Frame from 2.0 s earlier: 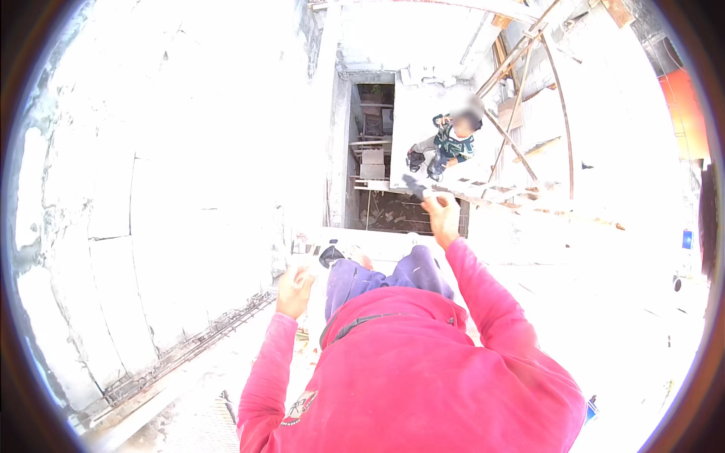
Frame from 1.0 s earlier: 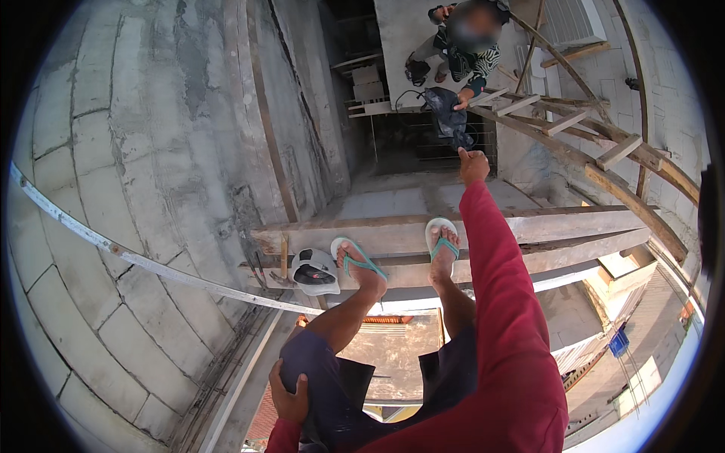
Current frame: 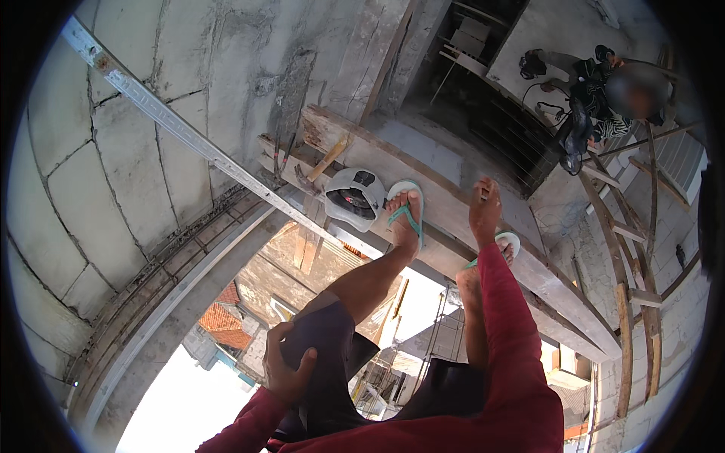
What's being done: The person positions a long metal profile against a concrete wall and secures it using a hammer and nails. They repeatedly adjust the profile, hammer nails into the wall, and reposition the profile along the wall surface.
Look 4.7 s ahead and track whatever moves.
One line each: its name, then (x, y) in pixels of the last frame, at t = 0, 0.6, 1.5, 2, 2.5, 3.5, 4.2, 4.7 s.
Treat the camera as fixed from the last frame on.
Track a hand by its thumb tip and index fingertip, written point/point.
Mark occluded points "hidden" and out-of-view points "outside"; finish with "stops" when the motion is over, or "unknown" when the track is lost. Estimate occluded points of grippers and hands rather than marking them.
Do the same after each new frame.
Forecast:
light grey baseball cap: (355, 198) (335, 226) hidden hidden outside outside hidden hidden
left hand: (313, 352)/(289, 327) (344, 353)/(332, 328) outside/(130, 451) (295, 373)/(309, 333) (305, 316)/(310, 288) (578, 441)/(589, 408) (288, 326)/(293, 301) (231, 375)/(236, 367)
right hand: (478, 186)/(484, 178) (327, 252)/(335, 231) outside outside outside outside (445, 449)/(444, 433) unknown

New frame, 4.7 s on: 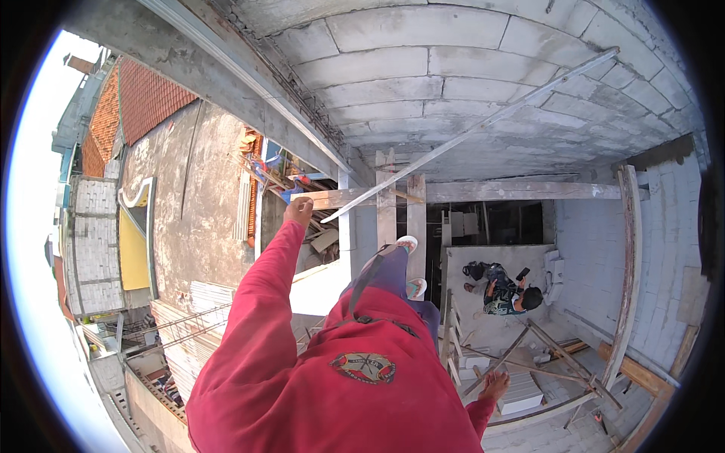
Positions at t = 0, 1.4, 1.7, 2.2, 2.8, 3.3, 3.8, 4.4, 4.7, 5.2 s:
left hand: (310, 201)/(309, 201) (237, 111)/(235, 115) (233, 116)/(232, 115) (256, 119)/(260, 125) (258, 110)/(259, 108) (258, 107)/(260, 107) (257, 108)/(259, 107) (258, 109)/(260, 108) (257, 111)/(261, 111) (294, 59)/(300, 60)
right hand: (507, 373)/(506, 370) (443, 214)/(442, 217) (406, 150)/(404, 154) (276, 76)/(278, 82) (270, 74)/(269, 79) (269, 73)/(266, 78) (274, 74)/(271, 81) (289, 52)/(286, 52) (290, 59)/(289, 57) (287, 51)/(283, 42)

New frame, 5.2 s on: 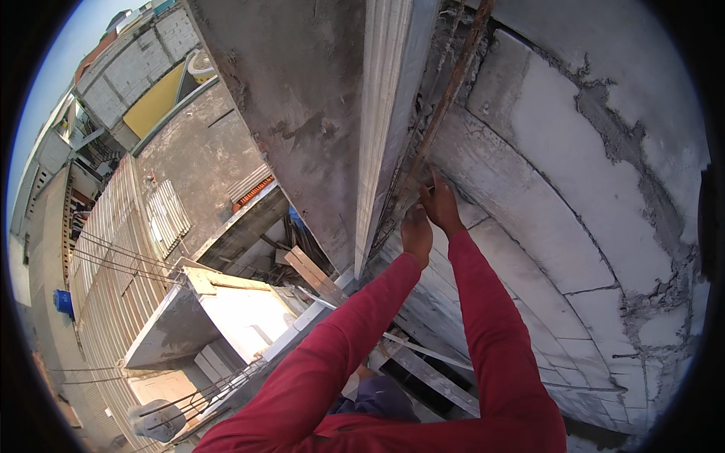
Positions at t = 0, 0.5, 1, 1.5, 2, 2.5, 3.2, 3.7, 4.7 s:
left hand: (419, 206)/(422, 206) (403, 188)/(400, 183) (399, 188)/(398, 184) (410, 181)/(403, 179) (407, 180)/(403, 171) (400, 178)/(400, 169) (403, 173)/(402, 172) (396, 170)/(397, 173) (396, 170)/(402, 175)
right hand: (422, 187)/(428, 167) (414, 180)/(419, 165) (404, 170)/(403, 159) (404, 171)/(410, 166) (412, 179)/(404, 167) (407, 182)/(399, 170) (413, 180)/(401, 175) (397, 177)/(391, 168) (406, 180)/(403, 173)

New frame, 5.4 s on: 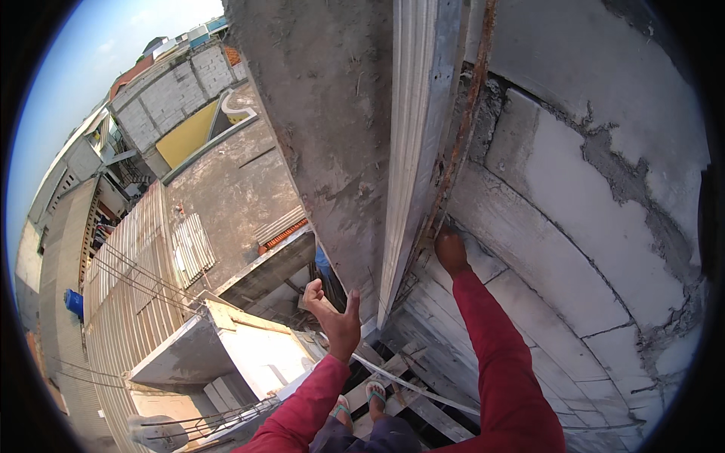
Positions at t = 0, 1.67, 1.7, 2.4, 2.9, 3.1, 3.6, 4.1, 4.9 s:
cement-stained wooden formwork board: (328, 130) (373, 268) (373, 268) (372, 264) (371, 266) (372, 266) (344, 255) (341, 262) (360, 241)
left hand: (352, 291)/(321, 282) (391, 281)/(376, 269) (391, 281)/(376, 269) (386, 278)/(376, 269) (387, 279)/(376, 268) (390, 281)/(378, 267) (373, 277)/(371, 262) (371, 278)/(371, 264) (372, 262)/(374, 235)
right hand: (441, 239)/(440, 237) (498, 245)/(497, 232) (499, 246)/(498, 233) (503, 246)/(504, 233) (511, 244)/(512, 231) (512, 247)/(515, 236) (493, 262)/(484, 251) (497, 256)/(489, 240) (505, 220)/(502, 208)

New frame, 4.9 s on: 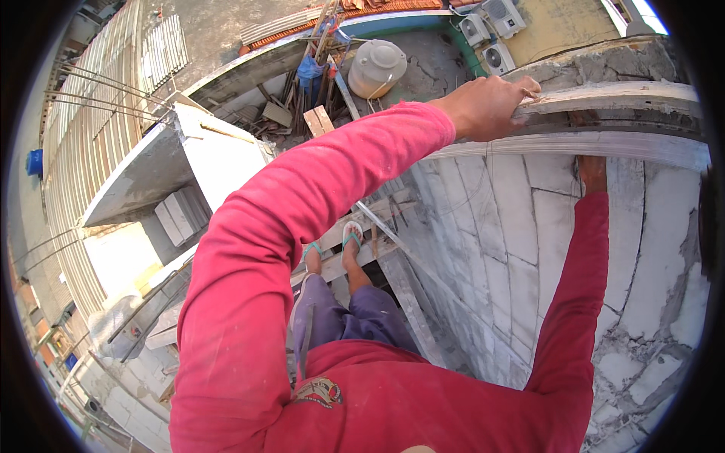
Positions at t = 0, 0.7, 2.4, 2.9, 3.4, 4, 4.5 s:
cement-stained wooden formwork board: (555, 100) (515, 112) (400, 128) (399, 135) (399, 133) (375, 94) (362, 104)
left hand: (521, 118)/(532, 90) (515, 128)/(516, 79) unknown
right hand: (577, 145)/(579, 134) (582, 152)/(589, 146) (371, 134)/(379, 128) (368, 138)/(376, 133) (364, 136)/(369, 138) (354, 133)/(360, 132) (348, 130)/(368, 130)

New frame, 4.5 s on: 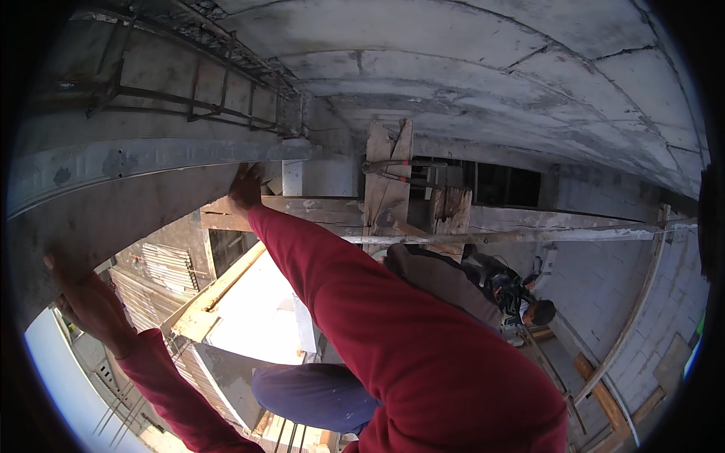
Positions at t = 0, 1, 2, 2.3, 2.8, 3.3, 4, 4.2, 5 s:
cement-stained wooden formwork board: (125, 215) (120, 246) (126, 234) (115, 207) (145, 183) (220, 136) (186, 155) (187, 150) (91, 211)
left hand: (51, 260)/(55, 241) (59, 296)/(59, 271) (81, 252)/(50, 268) (79, 238)/(49, 242) (67, 247)/(48, 234) unknown
right hand: (233, 187)/(239, 156) (229, 205)/(235, 177) (234, 196)/(241, 175) (231, 193)/(229, 173) (239, 178)/(256, 159) (243, 178)/(254, 162) (249, 169)/(261, 164) (249, 169)/(264, 163) (299, 166)/(308, 150)

